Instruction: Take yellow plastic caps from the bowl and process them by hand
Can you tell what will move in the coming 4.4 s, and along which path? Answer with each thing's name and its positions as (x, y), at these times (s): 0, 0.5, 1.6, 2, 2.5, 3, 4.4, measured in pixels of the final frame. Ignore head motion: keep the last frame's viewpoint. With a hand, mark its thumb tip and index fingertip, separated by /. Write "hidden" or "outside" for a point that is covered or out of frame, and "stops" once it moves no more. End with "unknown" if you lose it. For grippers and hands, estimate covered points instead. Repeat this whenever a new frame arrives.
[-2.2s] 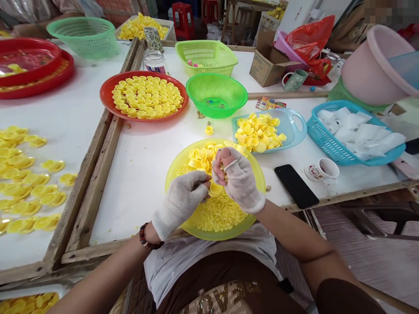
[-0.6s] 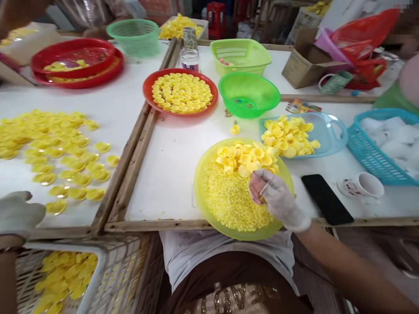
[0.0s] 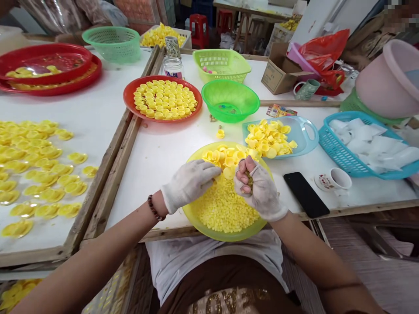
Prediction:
yellow plastic cap: hidden (225, 186) (212, 185) (148, 189) (39, 232) (49, 227) (49, 227)
left hand: (214, 179)/(220, 176) (227, 190)/(220, 188) (212, 179)/(211, 188) (145, 183)/(142, 177) (46, 216)/(36, 225) (202, 170)/(206, 168) (221, 186)/(217, 194)
right hand: (247, 156)/(243, 172) (239, 147)/(233, 165) (228, 195)/(216, 186) (240, 195)/(233, 192) (224, 209)/(220, 200) (230, 182)/(232, 193) (226, 184)/(219, 184)

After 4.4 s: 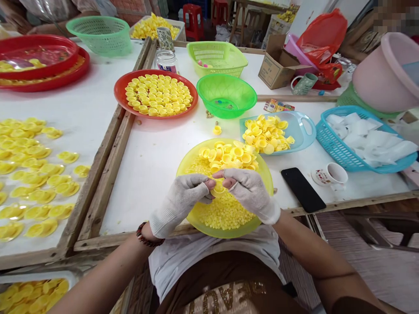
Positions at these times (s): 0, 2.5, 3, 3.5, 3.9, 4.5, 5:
yellow plastic cap: hidden hidden hidden hidden (212, 148) (220, 182) (233, 184)
left hand: (218, 184)/(214, 192) (15, 191)/(13, 176) outside unknown

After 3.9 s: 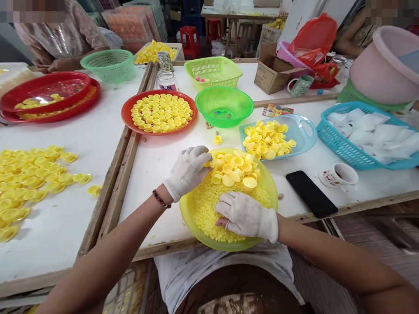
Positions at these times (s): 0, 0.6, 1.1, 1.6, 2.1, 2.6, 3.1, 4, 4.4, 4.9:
yellow plastic cap: (209, 163) (214, 196) (225, 199) (211, 200) (225, 202) (94, 203) (78, 203) (53, 202) stops
left hand: (210, 167)/(213, 160) (217, 201)/(217, 196) (227, 204)/(224, 197) (213, 206)/(209, 194) (228, 208)/(225, 201) (104, 203)/(96, 206) unknown
right hand: (215, 223)/(221, 214) (227, 163)/(232, 178) (229, 157)/(230, 170) (230, 175)/(233, 186) (233, 157)/(232, 173) (232, 215)/(231, 211) (228, 231)/(225, 217) (230, 159)/(230, 175) (229, 160)/(227, 176) (235, 164)/(234, 177)

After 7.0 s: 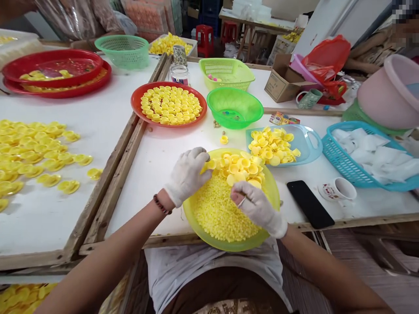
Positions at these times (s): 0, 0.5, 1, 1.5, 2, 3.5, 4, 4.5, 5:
yellow plastic cap: (208, 165) (231, 195) (222, 188) (223, 189) (74, 189) (55, 202) stops
yellow plastic cap: hidden hidden hidden hidden hidden (226, 163) (216, 181) (240, 192) (232, 190)
left hand: (211, 170)/(211, 163) (229, 202)/(230, 193) (222, 197)/(221, 187) (221, 198)/(218, 183) (88, 189)/(81, 188) (223, 168)/(226, 160) (213, 190)/(208, 175) (229, 198)/(226, 193) (224, 197)/(221, 188)
right hand: (232, 194)/(235, 199) (241, 159)/(239, 171) (235, 175)/(238, 180) (238, 190)/(230, 189) (227, 226)/(227, 215) (245, 172)/(243, 183) (242, 169)/(242, 181) (234, 154)/(231, 159) (242, 170)/(239, 179)

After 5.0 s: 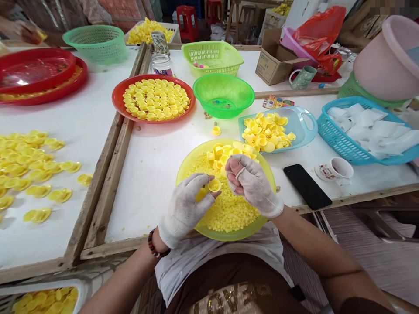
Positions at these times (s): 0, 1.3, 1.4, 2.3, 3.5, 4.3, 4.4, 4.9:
yellow plastic cap: (215, 185) (218, 188) (210, 188) hidden (71, 195) stops
yellow plastic cap: hidden hidden hidden hidden (223, 187) (209, 183) (210, 185) (55, 195)
right hand: (230, 161)/(228, 171) (224, 173)/(223, 177) (227, 175)/(228, 181) (221, 196)/(227, 203) (229, 146)/(229, 159) (231, 163)/(232, 173) (228, 171)/(229, 180) (225, 215)/(223, 203)

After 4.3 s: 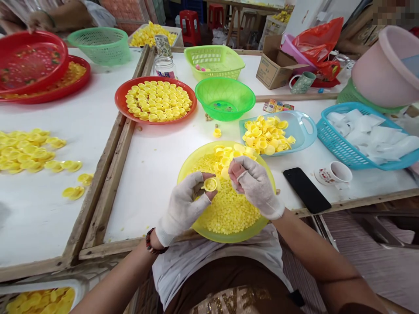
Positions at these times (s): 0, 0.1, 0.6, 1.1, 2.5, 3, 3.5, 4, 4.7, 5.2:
yellow plastic cap: (210, 184) (210, 186) (55, 193) hidden (36, 208) stops
yellow plastic cap: hidden hidden hidden hidden (224, 186) (201, 183) (46, 232) (53, 232) stops
yellow plastic cap: hidden hidden hidden hidden hidden hidden hidden (185, 180) (221, 184) (222, 185)
left hand: (216, 192)/(213, 179) (214, 193)/(210, 180) (80, 188)/(68, 194) (101, 176)/(100, 181) (224, 192)/(220, 182) (203, 187)/(202, 175) (60, 224)/(47, 227) (185, 181)/(186, 176) (216, 181)/(217, 181) (217, 182)/(218, 181)
right hand: (232, 164)/(232, 174) (229, 173)/(229, 181) (224, 217)/(223, 204) (222, 194)/(228, 200) (232, 144)/(228, 159) (232, 171)/(235, 181) (221, 218)/(222, 209) (241, 166)/(239, 176) (239, 148)/(237, 160) (237, 146)/(235, 160)

